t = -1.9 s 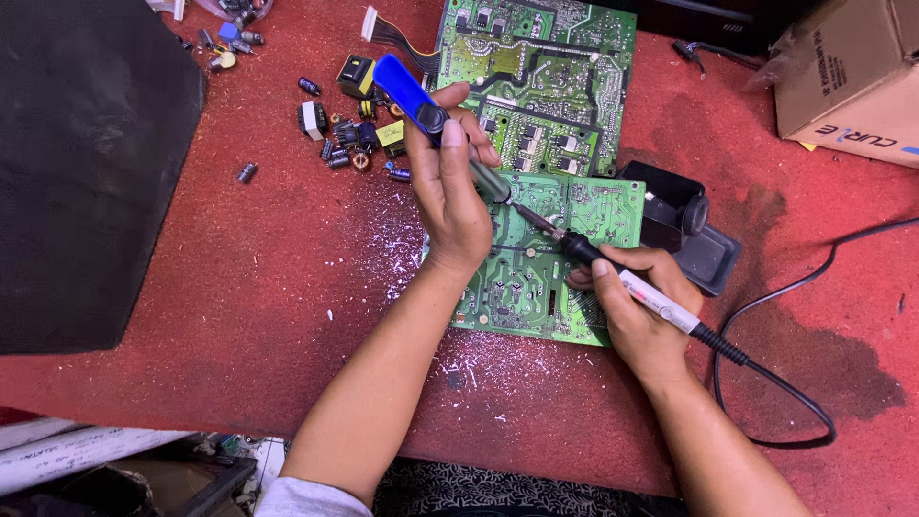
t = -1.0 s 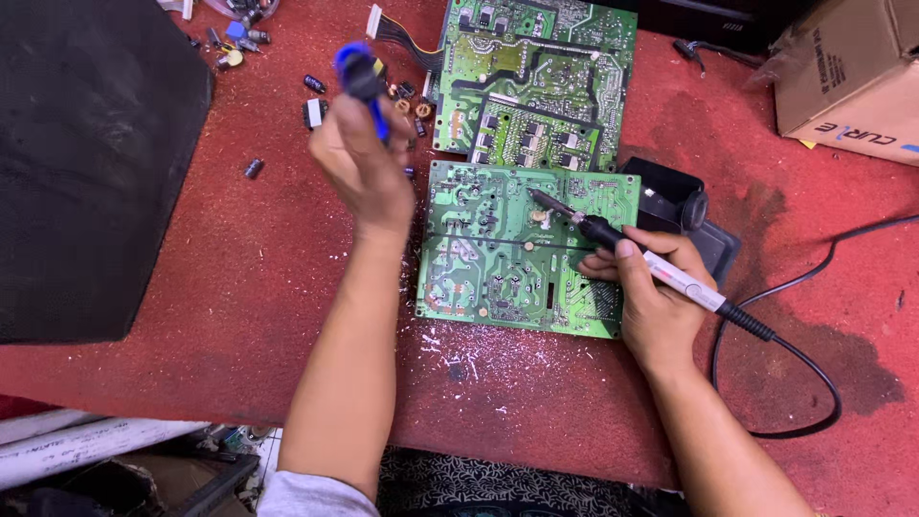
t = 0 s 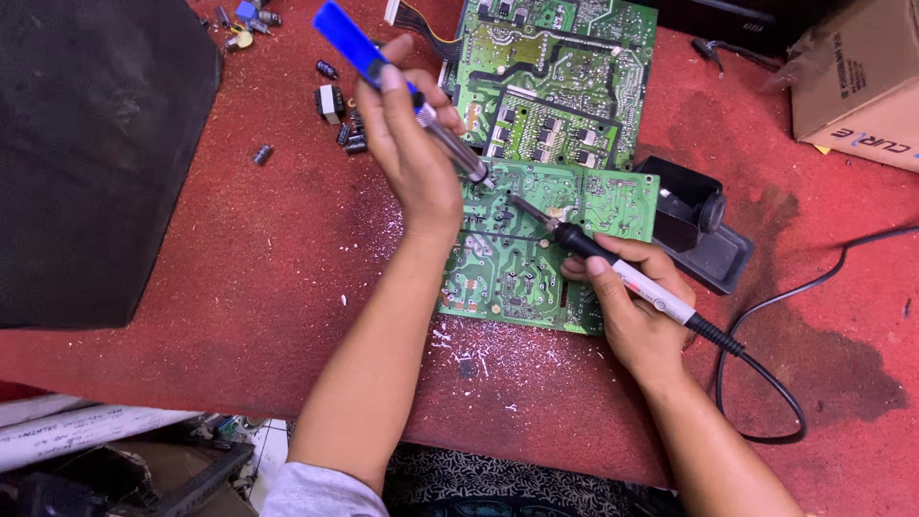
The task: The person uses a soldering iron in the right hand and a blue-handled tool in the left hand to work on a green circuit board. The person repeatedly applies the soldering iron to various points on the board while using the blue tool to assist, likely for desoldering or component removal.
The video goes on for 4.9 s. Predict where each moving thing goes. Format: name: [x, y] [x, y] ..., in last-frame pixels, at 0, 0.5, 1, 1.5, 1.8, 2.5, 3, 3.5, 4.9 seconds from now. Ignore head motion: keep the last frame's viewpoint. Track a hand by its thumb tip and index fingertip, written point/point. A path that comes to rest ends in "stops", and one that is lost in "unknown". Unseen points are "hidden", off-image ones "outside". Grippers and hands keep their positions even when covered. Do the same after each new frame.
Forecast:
soldering iron with white and black handle: [615, 266] [611, 265] [611, 264] [606, 269] [601, 269] [596, 268] [598, 267] [599, 271] [644, 263]
blue-handled desoldering pump: [402, 95] [417, 92] [417, 92] [421, 96] [426, 93] [420, 94] [419, 93] [423, 95] [372, 83]
left hand: [390, 79]/[407, 49] [409, 83]/[424, 56] [410, 83]/[425, 56] [418, 84]/[434, 59] [425, 88]/[439, 60] [422, 86]/[437, 60] [421, 86]/[439, 60] [422, 86]/[440, 59] [378, 75]/[366, 48]
right hand: [594, 261]/[599, 241] [591, 263]/[594, 241] [589, 263]/[596, 242] [582, 264]/[592, 242] [581, 262]/[590, 245] [576, 265]/[588, 247] [578, 262]/[592, 247] [581, 268]/[594, 251] [628, 255]/[635, 239]

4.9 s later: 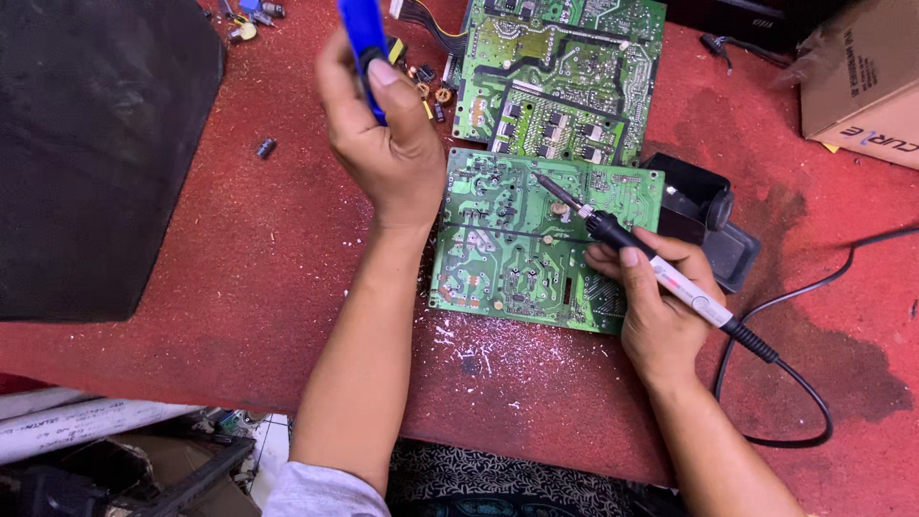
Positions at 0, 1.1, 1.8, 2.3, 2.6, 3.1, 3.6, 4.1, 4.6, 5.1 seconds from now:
soldering iron with white and black handle: [649, 260] [604, 261] [594, 265] [594, 263] [594, 263] [592, 264] [593, 263] [592, 263] [612, 262] [630, 261]
blue-handled desoldering pump: [376, 75] [380, 84] [398, 85] [407, 88] [407, 88] [406, 90] [420, 94] [428, 95] [433, 94] [484, 98]
left hand: [382, 67]/[370, 39] [358, 70]/[374, 40] [385, 75]/[403, 44] [397, 80]/[412, 51] [398, 82]/[411, 47] [396, 82]/[411, 53] [408, 86]/[425, 55] [415, 90]/[430, 56] [424, 90]/[439, 53] [517, 106]/[497, 59]
right hand: [633, 252]/[641, 236] [593, 262]/[593, 234] [585, 265]/[587, 241] [583, 262]/[584, 247] [585, 262]/[586, 241] [581, 264]/[586, 245] [584, 262]/[586, 242] [586, 263]/[587, 242] [602, 260]/[603, 241] [623, 256]/[618, 236]

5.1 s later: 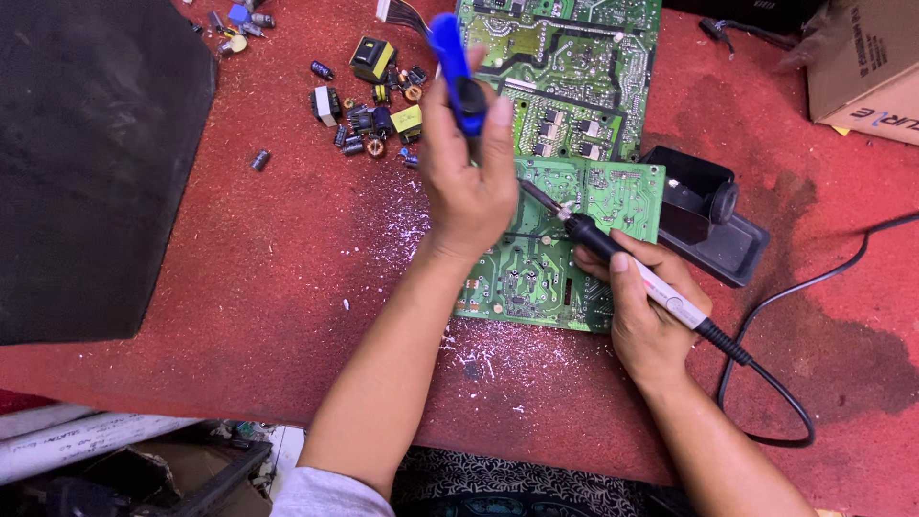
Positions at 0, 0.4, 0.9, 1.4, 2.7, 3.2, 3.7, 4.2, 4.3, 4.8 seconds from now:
soldering iron with white and black handle: [629, 260] [609, 261] [601, 261] [590, 265] [612, 262] [634, 256] [621, 261] [607, 253] [607, 250] [619, 248]
blue-handled desoldering pump: [468, 103] [406, 87] [417, 90] [423, 88] [423, 82] [451, 75] [338, 62] [318, 78] [315, 82] [365, 86]
left hand: [502, 110]/[479, 62] [425, 78]/[403, 38] [438, 83]/[418, 42] [444, 82]/[418, 38] [447, 80]/[422, 32] [483, 101]/[479, 65] [321, 69]/[394, 116] [306, 79]/[315, 49] [300, 79]/[321, 47] [357, 87]/[374, 64]
right hand: [621, 255]/[616, 235] [596, 261]/[595, 239] [589, 261]/[588, 238] [578, 264]/[582, 246] [598, 259]/[598, 240] [623, 253]/[621, 231] [609, 260]/[609, 235] [593, 256]/[594, 229] [596, 255]/[595, 226] [611, 249]/[615, 224]

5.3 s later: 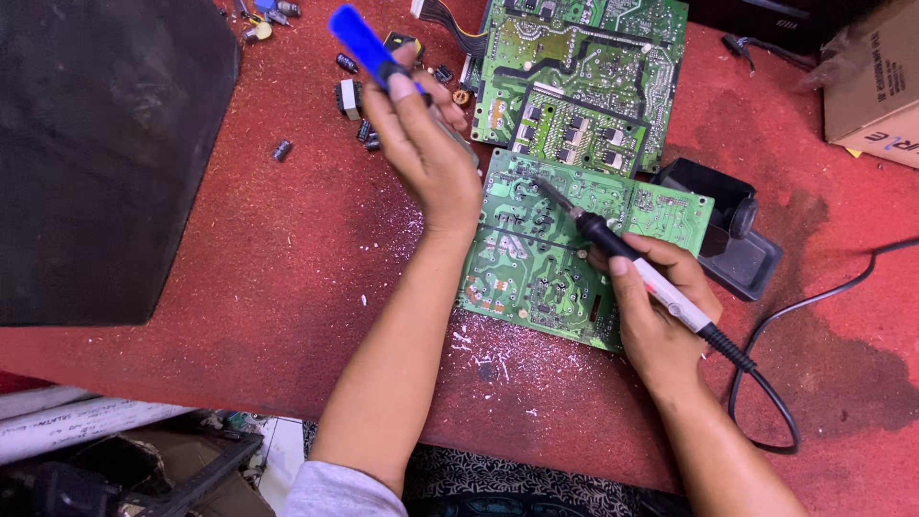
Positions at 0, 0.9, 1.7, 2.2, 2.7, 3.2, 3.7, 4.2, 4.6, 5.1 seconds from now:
soldering iron with white and black handle: [638, 261] [642, 258] [634, 262] [634, 262] [633, 262] [643, 266] [690, 264] [651, 262] [635, 259] [634, 259]
blue-handled desoldering pump: [405, 88] [400, 83] [402, 85] [428, 91] [437, 93] [465, 96] [570, 123] [412, 74] [379, 81] [391, 85]
left hand: [396, 84]/[410, 55] [391, 84]/[401, 49] [388, 81]/[409, 50] [413, 88]/[441, 60] [426, 91]/[451, 65] [459, 100]/[479, 70] [577, 145]/[576, 87] [410, 67]/[425, 59] [361, 67]/[371, 32] [370, 72]/[399, 43]
right hand: [619, 260]/[632, 239] [627, 252]/[629, 239] [620, 253]/[623, 244] [619, 251]/[623, 248] [617, 251]/[621, 251] [629, 250]/[632, 249] [685, 247]/[678, 246] [637, 252]/[641, 246] [619, 253]/[627, 239] [618, 255]/[627, 241]

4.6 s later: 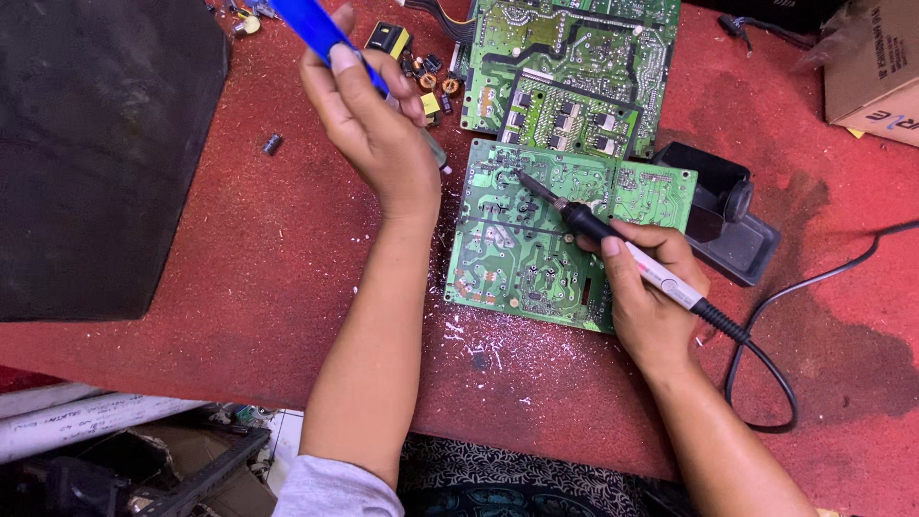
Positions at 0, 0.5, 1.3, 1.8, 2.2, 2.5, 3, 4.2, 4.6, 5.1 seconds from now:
soldering iron with white and black handle: [626, 246] [625, 245] [611, 253] [607, 255] [607, 255] [607, 255] [610, 255] [616, 251] stops
blue-handled desoldering pump: [359, 69] [371, 73] [373, 75] [400, 78] [418, 82] [425, 83] [432, 86] [436, 80] stops
left hand: [339, 55]/[348, 19] [349, 60]/[378, 30] [351, 62]/[382, 35] [376, 68]/[414, 40] [401, 73]/[431, 45] [409, 78]/[437, 48] [420, 77]/[443, 47] [430, 79]/[445, 35] stops
right hand: [609, 239]/[618, 226] [608, 241]/[617, 228] [597, 250]/[603, 235] [593, 252]/[600, 237] [593, 253]/[599, 238] [593, 253]/[599, 238] [596, 254]/[601, 238] [606, 247]/[610, 231] stops

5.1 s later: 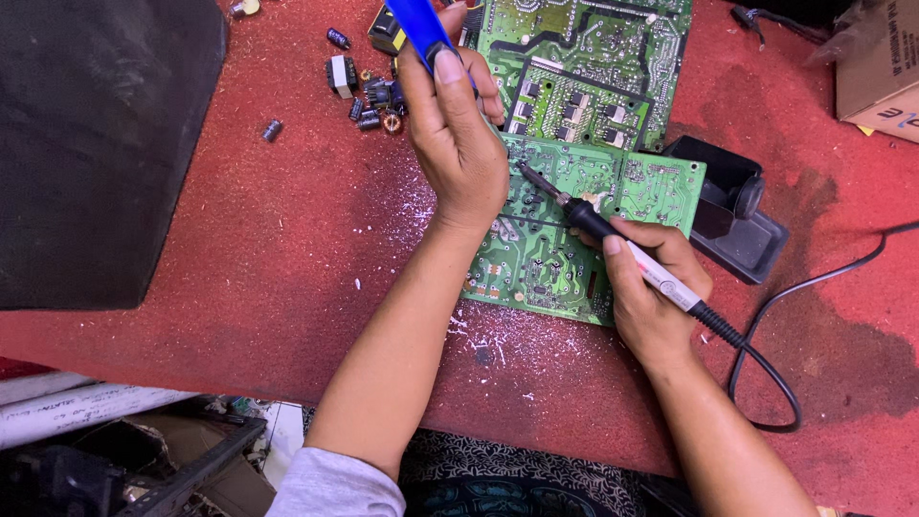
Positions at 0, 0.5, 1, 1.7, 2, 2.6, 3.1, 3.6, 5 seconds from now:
soldering iron with white and black handle: [626, 244] [620, 245] [621, 244] [620, 244] [617, 244] [614, 249] [615, 251] [627, 244] [672, 140]
blue-handled desoldering pump: [449, 65] [448, 64] [434, 60] [433, 60] [431, 59] [428, 60] [434, 59] [436, 58] [427, 62]
left hand: [442, 62]/[455, 15] [443, 64]/[459, 20] [424, 57]/[443, 18] [426, 57]/[444, 17] [424, 59]/[443, 19] [418, 56]/[437, 17] [424, 57]/[443, 22] [425, 57]/[441, 15] [417, 55]/[430, 14]
right hand: [615, 239]/[619, 225] [607, 239]/[611, 229] [609, 236]/[613, 229] [607, 237]/[611, 229] [605, 239]/[610, 231] [600, 247]/[610, 236] [602, 250]/[611, 237] [615, 240]/[621, 226] [651, 126]/[643, 127]

